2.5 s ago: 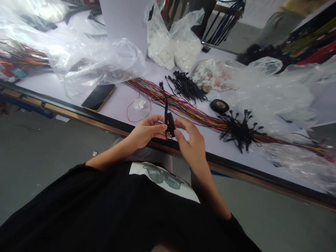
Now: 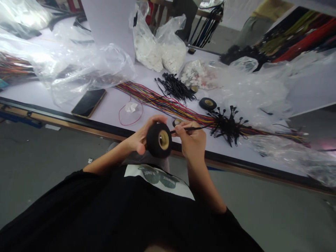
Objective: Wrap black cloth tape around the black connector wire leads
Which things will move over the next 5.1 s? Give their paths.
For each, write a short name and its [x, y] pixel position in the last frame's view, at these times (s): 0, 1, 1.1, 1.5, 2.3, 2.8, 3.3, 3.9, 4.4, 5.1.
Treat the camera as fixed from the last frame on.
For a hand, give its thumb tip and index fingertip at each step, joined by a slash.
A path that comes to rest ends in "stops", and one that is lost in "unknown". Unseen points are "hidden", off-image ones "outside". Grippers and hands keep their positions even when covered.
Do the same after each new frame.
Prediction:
large black cloth tape roll: [159, 140] [158, 121] [158, 120] [160, 146] [168, 130] [171, 133] [172, 118] [169, 114] [166, 111] [165, 115]
black connector wire lead: [193, 129] [194, 137] [200, 134] [199, 129] [192, 126] [186, 114] [179, 109] [163, 109] [157, 105] [160, 108]
left hand: [155, 143]/[163, 123] [163, 120]/[165, 126] [161, 120]/[166, 126] [158, 155]/[170, 138] [168, 130]/[171, 131] [164, 128]/[166, 131] [165, 127]/[164, 125] [158, 125]/[160, 129] [154, 122]/[154, 127] [159, 126]/[155, 131]
right hand: [175, 124]/[180, 130] [170, 129]/[171, 135] [171, 127]/[174, 134] [173, 126]/[177, 133] [175, 122]/[182, 130] [165, 132]/[161, 128] [168, 124]/[164, 122] [161, 123]/[159, 118] [158, 120]/[156, 113] [161, 123]/[158, 112]

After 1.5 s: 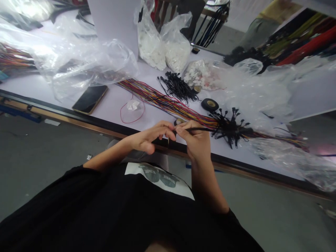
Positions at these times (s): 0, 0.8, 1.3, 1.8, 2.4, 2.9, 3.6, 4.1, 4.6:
large black cloth tape roll: [162, 145] [169, 129] [172, 132] [174, 118] [171, 114] [168, 110] [167, 114] stops
black connector wire lead: [202, 130] [195, 126] [188, 113] [181, 109] [165, 108] [159, 104] [162, 107] [180, 120] hidden
left hand: [161, 154]/[172, 137] [170, 130]/[172, 130] [165, 128]/[168, 131] [167, 126]/[166, 124] [159, 124]/[161, 128] [156, 121]/[155, 126] [160, 126]/[157, 130] [162, 129]/[161, 130] [161, 96]/[160, 95]
right hand: [176, 126]/[179, 132] [177, 121]/[184, 130] [167, 131]/[163, 127] [169, 124]/[166, 121] [163, 122]/[161, 117] [160, 119]/[157, 112] [162, 122]/[160, 111] [165, 120]/[168, 130] [226, 129]/[232, 134]

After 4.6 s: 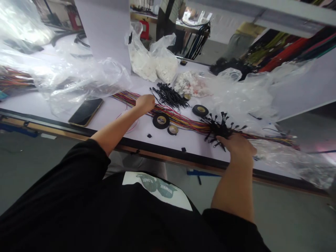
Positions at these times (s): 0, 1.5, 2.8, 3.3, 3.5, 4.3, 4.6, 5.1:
large black cloth tape roll: [161, 120] [157, 131] [161, 126] [142, 124] [151, 146] [154, 117] [150, 122] [158, 147]
black connector wire lead: hidden [148, 125] [157, 128] [161, 130] [163, 129] [160, 125] [156, 131] [161, 132]
left hand: [153, 105]/[152, 105] [150, 129]/[150, 130] [157, 129]/[152, 129] [161, 131]/[154, 133] [159, 134]/[156, 133] [158, 129]/[155, 125] [153, 114]/[157, 125] [156, 158]/[159, 132]
right hand: [216, 133]/[222, 137] [153, 134]/[151, 124] [157, 129]/[154, 124] [159, 133]/[153, 129] [164, 126]/[160, 129] [160, 120]/[162, 122] [160, 123]/[162, 127] [163, 124]/[166, 131]

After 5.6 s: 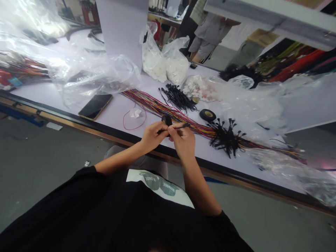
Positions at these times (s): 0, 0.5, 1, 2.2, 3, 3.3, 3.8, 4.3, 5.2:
large black cloth tape roll: [166, 122] [159, 121] [165, 122] [167, 135] [163, 124] [159, 121] [161, 142] [170, 128] [162, 123]
black connector wire lead: [171, 128] [174, 131] [173, 129] [178, 127] [179, 131] [179, 131] [187, 129] [185, 131] [184, 127]
left hand: [170, 131]/[166, 131] [163, 126]/[165, 130] [169, 129]/[165, 130] [170, 129]/[163, 131] [165, 129]/[162, 126] [161, 123]/[163, 128] [158, 164]/[168, 139] [172, 142]/[166, 132] [167, 132]/[161, 130]
right hand: [169, 126]/[169, 128] [172, 124]/[173, 129] [171, 126]/[174, 130] [169, 125]/[172, 126] [171, 129]/[174, 132] [170, 128]/[175, 132] [176, 124]/[180, 130] [173, 127]/[177, 132] [168, 125]/[173, 130]

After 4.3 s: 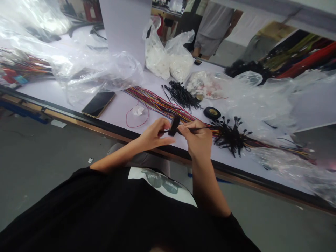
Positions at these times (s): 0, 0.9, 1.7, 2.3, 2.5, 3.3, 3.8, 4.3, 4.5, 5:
large black cloth tape roll: [174, 126] [166, 121] [163, 141] [167, 123] [164, 122] [176, 141] [169, 122] [166, 126] [163, 126] [173, 146]
black connector wire lead: [190, 129] [188, 125] [193, 124] [190, 128] [191, 129] [197, 129] [194, 130] [197, 133] [199, 134] [194, 135]
left hand: [176, 140]/[170, 130] [171, 130]/[164, 128] [165, 161]/[169, 135] [173, 132]/[170, 132] [173, 127]/[166, 126] [171, 154]/[171, 135] [172, 132]/[171, 133] [170, 121]/[173, 130] [173, 142]/[173, 131] [169, 137]/[171, 136]
right hand: [177, 125]/[181, 130] [172, 123]/[177, 128] [178, 123]/[182, 130] [173, 126]/[175, 129] [174, 126]/[176, 131] [179, 125]/[182, 133] [174, 128]/[176, 131] [175, 129]/[178, 137] [176, 128]/[179, 136] [174, 132]/[175, 135]

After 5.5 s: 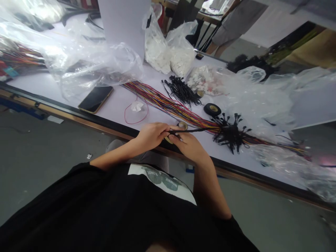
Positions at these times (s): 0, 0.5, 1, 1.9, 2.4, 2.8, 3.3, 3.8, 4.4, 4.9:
large black cloth tape roll: [171, 139] [173, 134] [174, 127] [172, 120] [174, 120] [174, 120] [174, 120] [177, 119] [177, 119] [174, 122]
black connector wire lead: [193, 130] [182, 118] [164, 114] [175, 120] [202, 127] [228, 131] hidden hidden hidden hidden
black connector wire lead: hidden hidden hidden hidden hidden hidden [170, 83] [176, 113] [171, 123] [166, 114]
left hand: [165, 132]/[168, 134] [171, 134]/[168, 132] [162, 132]/[163, 136] [166, 135]/[161, 141] [174, 138]/[177, 132] [169, 104]/[169, 102] [167, 88]/[169, 85] [171, 117]/[178, 115] [171, 125]/[170, 126] [165, 119]/[162, 119]
right hand: [169, 134]/[162, 130] [170, 132]/[165, 123] [166, 131]/[162, 125] [167, 130]/[165, 121] [189, 129]/[194, 139] [222, 133]/[228, 131] [181, 130]/[176, 123] [178, 125]/[180, 110] [179, 119]/[180, 112] [173, 128]/[171, 120]

